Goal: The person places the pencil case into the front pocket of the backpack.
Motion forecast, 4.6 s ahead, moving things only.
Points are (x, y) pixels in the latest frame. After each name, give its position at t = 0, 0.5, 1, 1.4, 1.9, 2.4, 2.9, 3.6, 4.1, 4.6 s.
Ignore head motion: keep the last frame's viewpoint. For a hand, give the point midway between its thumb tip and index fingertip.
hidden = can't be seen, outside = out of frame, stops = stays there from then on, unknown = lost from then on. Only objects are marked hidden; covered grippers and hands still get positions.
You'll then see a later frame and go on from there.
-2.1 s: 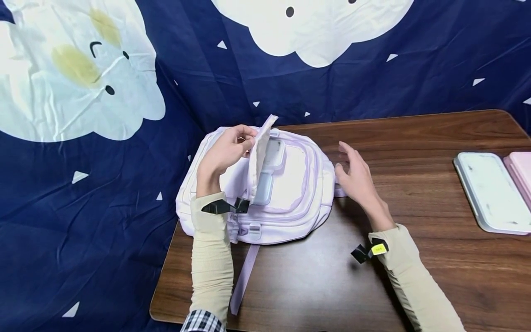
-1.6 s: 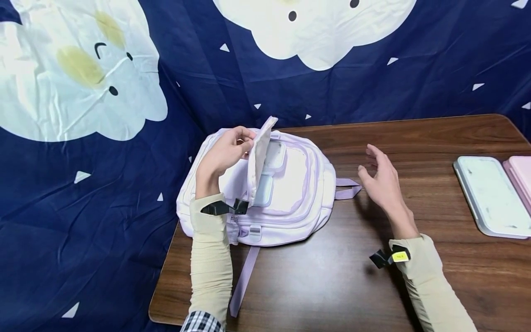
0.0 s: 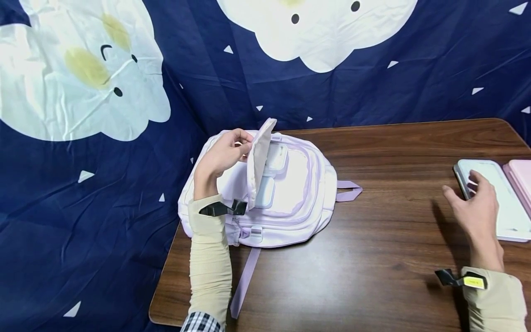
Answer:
light blue pencil case: (496, 198) (496, 198) (496, 198) (491, 197) (491, 196) (490, 192) (485, 183) (465, 173) (443, 166) (427, 158)
right hand: (457, 179) (480, 190) (497, 207) (506, 209) (496, 217) (499, 212) (496, 204) (479, 190) (459, 183) (442, 174)

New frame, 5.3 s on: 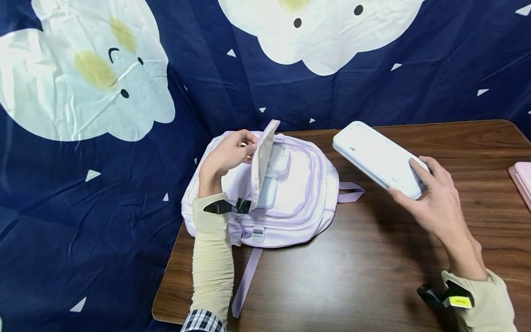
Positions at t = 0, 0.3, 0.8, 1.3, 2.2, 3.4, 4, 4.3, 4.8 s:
light blue pencil case: (380, 160) (362, 164) (331, 175) (308, 192) (296, 195) (280, 187) stops
left hand: (250, 145) (250, 145) (250, 144) (251, 145) (253, 143) (255, 141) (256, 140) (262, 140) (260, 142)
right hand: (395, 176) (377, 179) (347, 188) (323, 201) (313, 200) (286, 180) (299, 189) (287, 187) (289, 185)

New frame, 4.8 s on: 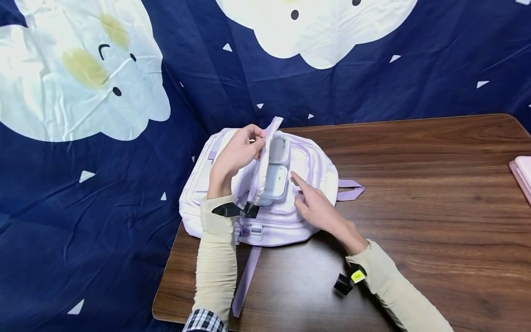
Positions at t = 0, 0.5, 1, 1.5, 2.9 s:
right hand: (287, 184) (310, 174) (336, 165) (367, 165) (457, 174)

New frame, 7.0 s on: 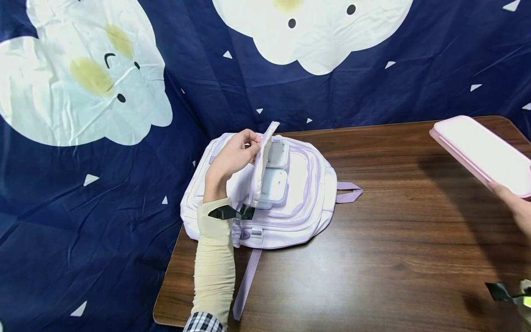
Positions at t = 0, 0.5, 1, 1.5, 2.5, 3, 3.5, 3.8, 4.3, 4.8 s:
pink pencil case: (486, 157) (441, 150) (400, 153) (354, 166) (300, 166) (287, 164) (291, 165) (287, 167) hidden hidden
left hand: (252, 144) (252, 144) (252, 144) (253, 144) (262, 144) (266, 144) (269, 145) (272, 145) (279, 150) (292, 167)
right hand: (513, 174) (464, 165) (422, 168) (372, 177) (312, 170) (284, 164) (309, 169) (295, 169) (312, 158) (349, 144)

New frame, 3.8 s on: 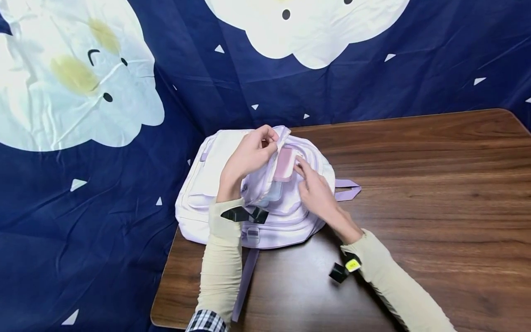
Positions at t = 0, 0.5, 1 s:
left hand: (268, 143) (275, 148) (289, 166)
right hand: (292, 168) (309, 155) (347, 141)

